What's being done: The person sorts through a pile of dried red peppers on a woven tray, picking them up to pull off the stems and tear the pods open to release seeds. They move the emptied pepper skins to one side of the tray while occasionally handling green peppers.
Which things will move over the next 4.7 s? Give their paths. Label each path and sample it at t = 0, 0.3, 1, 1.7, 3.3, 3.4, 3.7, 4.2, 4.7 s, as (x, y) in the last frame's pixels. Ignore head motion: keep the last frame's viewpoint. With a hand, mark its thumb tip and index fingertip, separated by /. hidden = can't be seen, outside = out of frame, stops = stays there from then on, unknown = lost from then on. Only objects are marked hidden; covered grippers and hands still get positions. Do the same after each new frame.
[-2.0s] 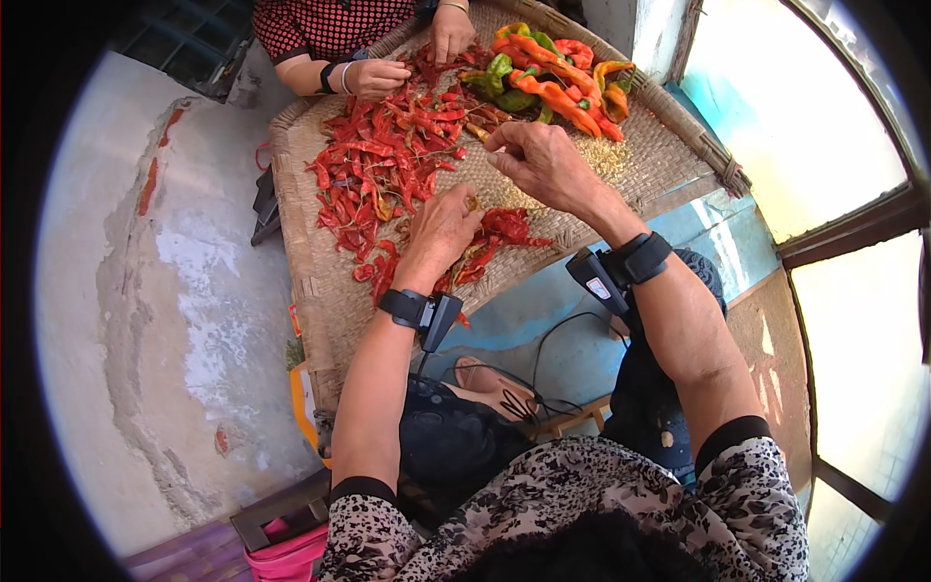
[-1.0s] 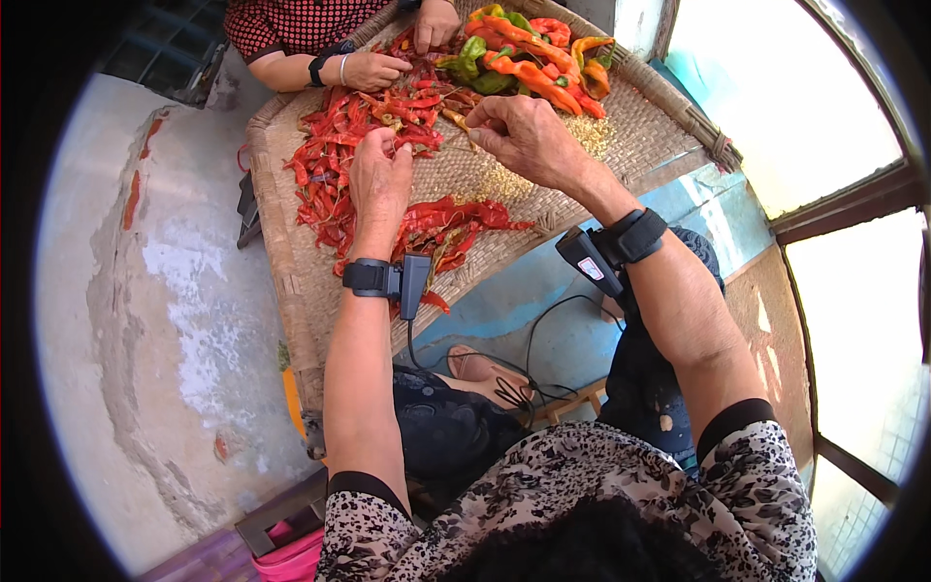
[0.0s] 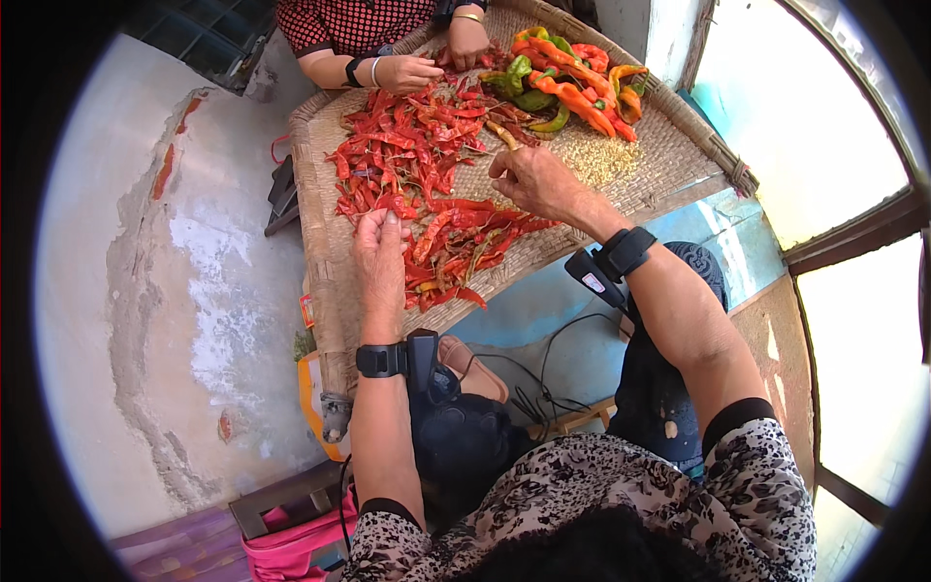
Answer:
short bright red pepper: (390, 205) (383, 201) (387, 195) hidden hidden hidden (414, 217) (398, 217) (383, 218)
left hand: (391, 207)/(399, 207) (366, 204)/(377, 194) (368, 198)/(386, 193) (430, 235)/(422, 222) (402, 241)/(402, 229) (406, 240)/(406, 228) (414, 227)/(407, 214) (409, 217)/(404, 201) (369, 211)/(360, 198)
right hand: (497, 178)/(500, 169) (493, 205)/(494, 195) (443, 150)/(452, 128) (466, 193)/(468, 177) (496, 205)/(494, 192) (495, 204)/(494, 191) (462, 138)/(462, 117) (457, 213)/(463, 207) (451, 221)/(453, 208)

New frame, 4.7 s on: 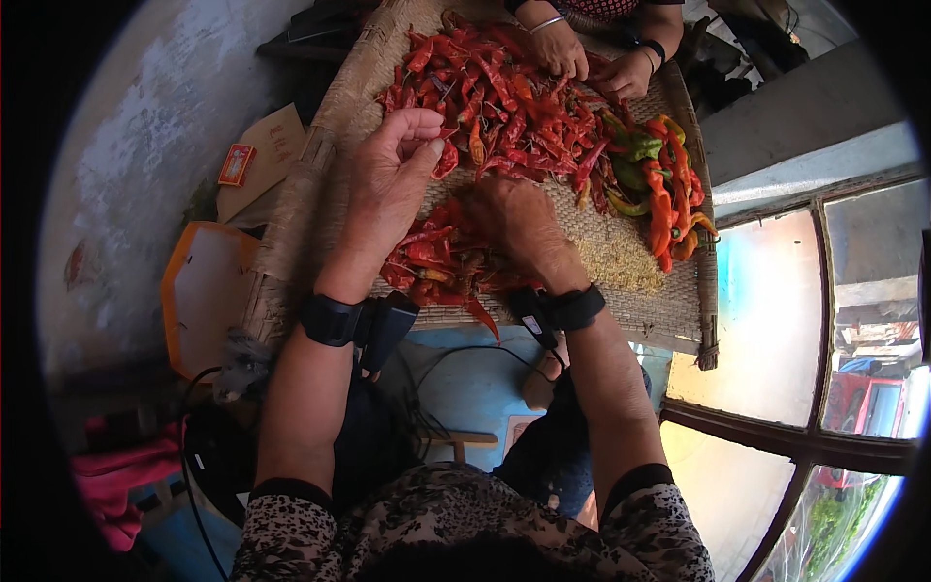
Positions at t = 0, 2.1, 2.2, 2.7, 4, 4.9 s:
short bright red pepper: (445, 157) (471, 187) (476, 176) (466, 157) (445, 136) (443, 137)
left hand: (439, 138)/(440, 114) (467, 184)/(468, 172) (467, 176)/(469, 160) (460, 153)/(461, 137) (436, 126)/(438, 115) (434, 126)/(436, 115)
right hand: (476, 205)/(485, 193) (538, 188)/(541, 169) (517, 229)/(518, 213) (509, 209)/(514, 193) (471, 227)/(473, 209) (486, 197)/(499, 180)

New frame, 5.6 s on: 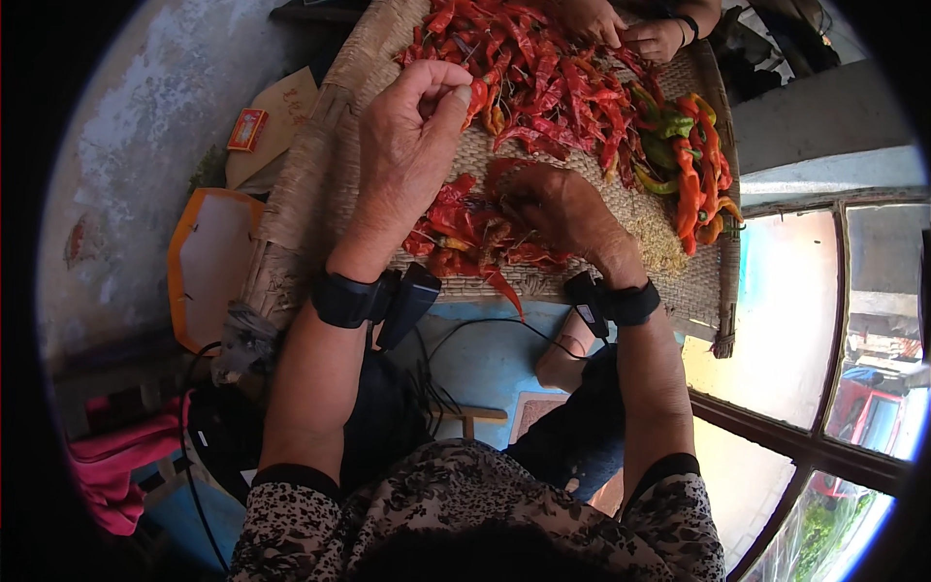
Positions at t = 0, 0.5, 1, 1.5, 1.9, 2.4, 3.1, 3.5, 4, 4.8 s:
short bright red pepper: (476, 99) (481, 107) (453, 84) (452, 87) (455, 87) (457, 87) (459, 88) (463, 93) (478, 101) (480, 103)
left hand: (469, 85)/(471, 74) (473, 93)/(474, 84) (443, 73)/(447, 62) stops
right hand: (517, 202)/(507, 184) (532, 160)/(518, 134) (564, 105)/(575, 82) (496, 165)/(491, 148) (495, 200)/(497, 188) (519, 173)/(525, 162) (472, 189)/(467, 173) (557, 194)/(557, 178) (605, 125)/(624, 100) (615, 108)/(625, 89)

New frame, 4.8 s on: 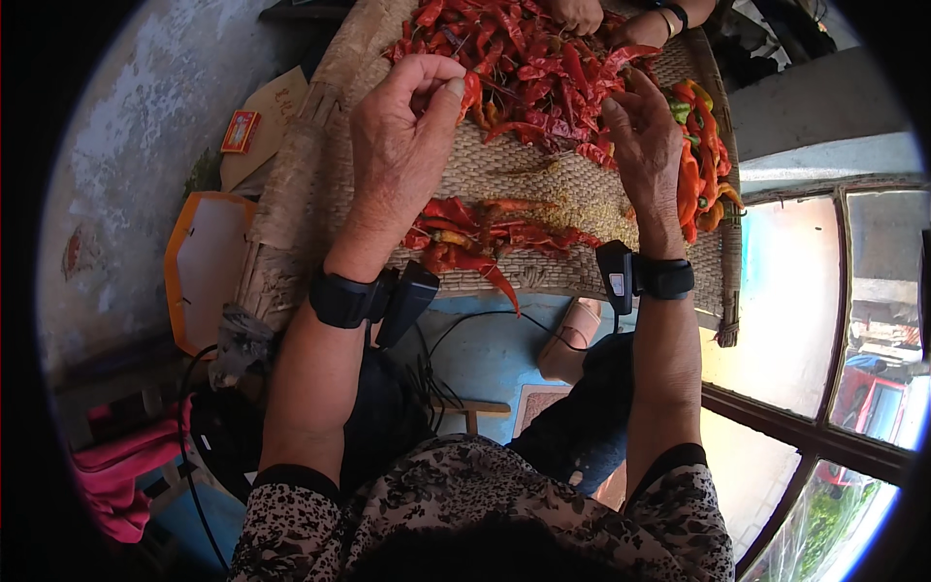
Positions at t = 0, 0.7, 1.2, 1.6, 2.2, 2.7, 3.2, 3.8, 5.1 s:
short bright red pepper: (470, 92) (470, 97) (472, 97) (479, 101) (490, 112) (498, 120) (499, 125) stops
left hand: (461, 79)/(464, 71) (462, 81)/(464, 72) (460, 84)/(461, 77) (470, 87)/(472, 82) (483, 100)/(483, 94) (492, 107)/(492, 99) (493, 111)/(494, 103) stops
right hand: (609, 94)/(620, 75) (530, 163)/(526, 129) (584, 127)/(590, 114) (629, 195)/(643, 187) (655, 143)/(662, 125) (604, 217)/(612, 218) (566, 192)/(563, 161) (561, 188)/(562, 173) (495, 214)/(501, 200)

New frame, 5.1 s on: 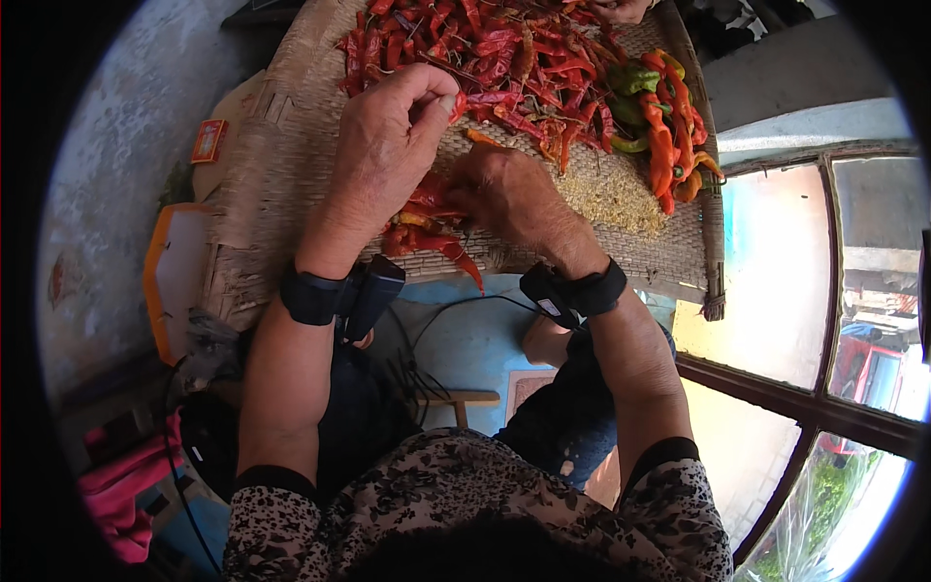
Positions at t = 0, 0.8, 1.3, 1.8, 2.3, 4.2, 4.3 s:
short bright red pepper: (458, 106) (439, 82) (445, 89) (444, 91) (442, 93) (414, 62) (414, 62)
left hand: (450, 93)/(450, 86) (429, 72)/(431, 65) (437, 78)/(438, 70) (439, 78)/(441, 73) (436, 81)/(438, 76) (403, 55)/(404, 43) (404, 56)/(404, 44)
right hand: (461, 198)/(467, 183) (505, 198)/(499, 190) (540, 171)/(542, 166) (579, 85)/(592, 68) (525, 178)/(527, 170) (504, 107)/(510, 79) (476, 140)/(474, 113)

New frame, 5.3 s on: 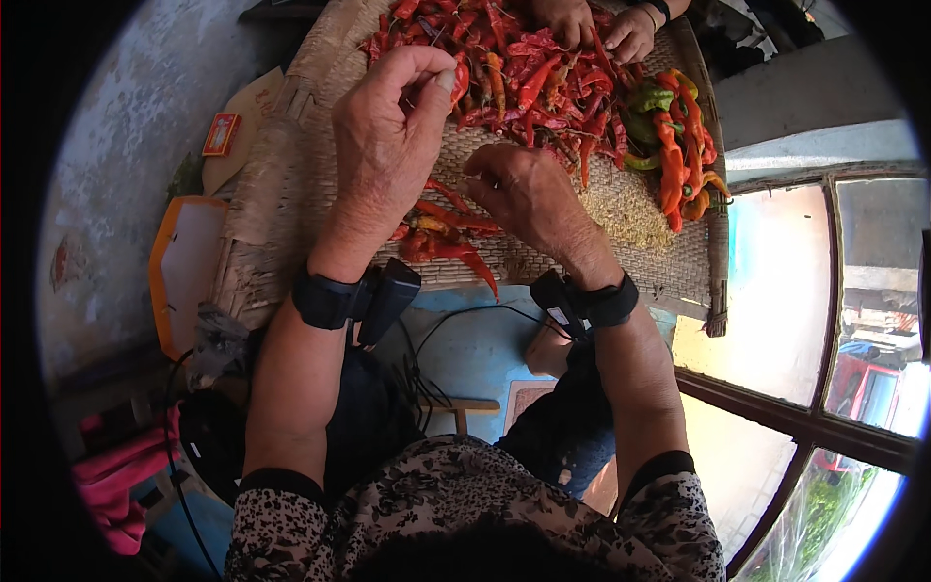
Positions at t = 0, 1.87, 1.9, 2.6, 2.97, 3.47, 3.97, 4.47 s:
short bright red pepper: (460, 79) (447, 65) (444, 64) (442, 65) (448, 69) (453, 70) (456, 73) (460, 76)
large pointed red pepper: (468, 256) (468, 256) (468, 256) (468, 256) (468, 256) (468, 256) (504, 241) hidden
small yellow dried pepper: (431, 224) (431, 224) (431, 224) (515, 129) (559, 85) hidden hidden hidden
thin orange-red dried pepper: (451, 196) (482, 169) (495, 137) (475, 146) stops
curved red dried pepper: hidden (399, 228) (399, 228) (435, 206) stops
left hand: (450, 71)/(450, 60) (437, 53)/(437, 45) (434, 52)/(432, 47) (429, 51)/(427, 47) (434, 54)/(431, 50) (441, 57)/(438, 55) (444, 59)/(440, 57) (450, 58)/(446, 56)
right hand: (472, 178)/(481, 160) (519, 184)/(516, 172) (535, 159)/(535, 145) (472, 213)/(475, 197) (549, 104)/(568, 84) (488, 208)/(493, 196) (520, 190)/(508, 176) (469, 199)/(470, 181)

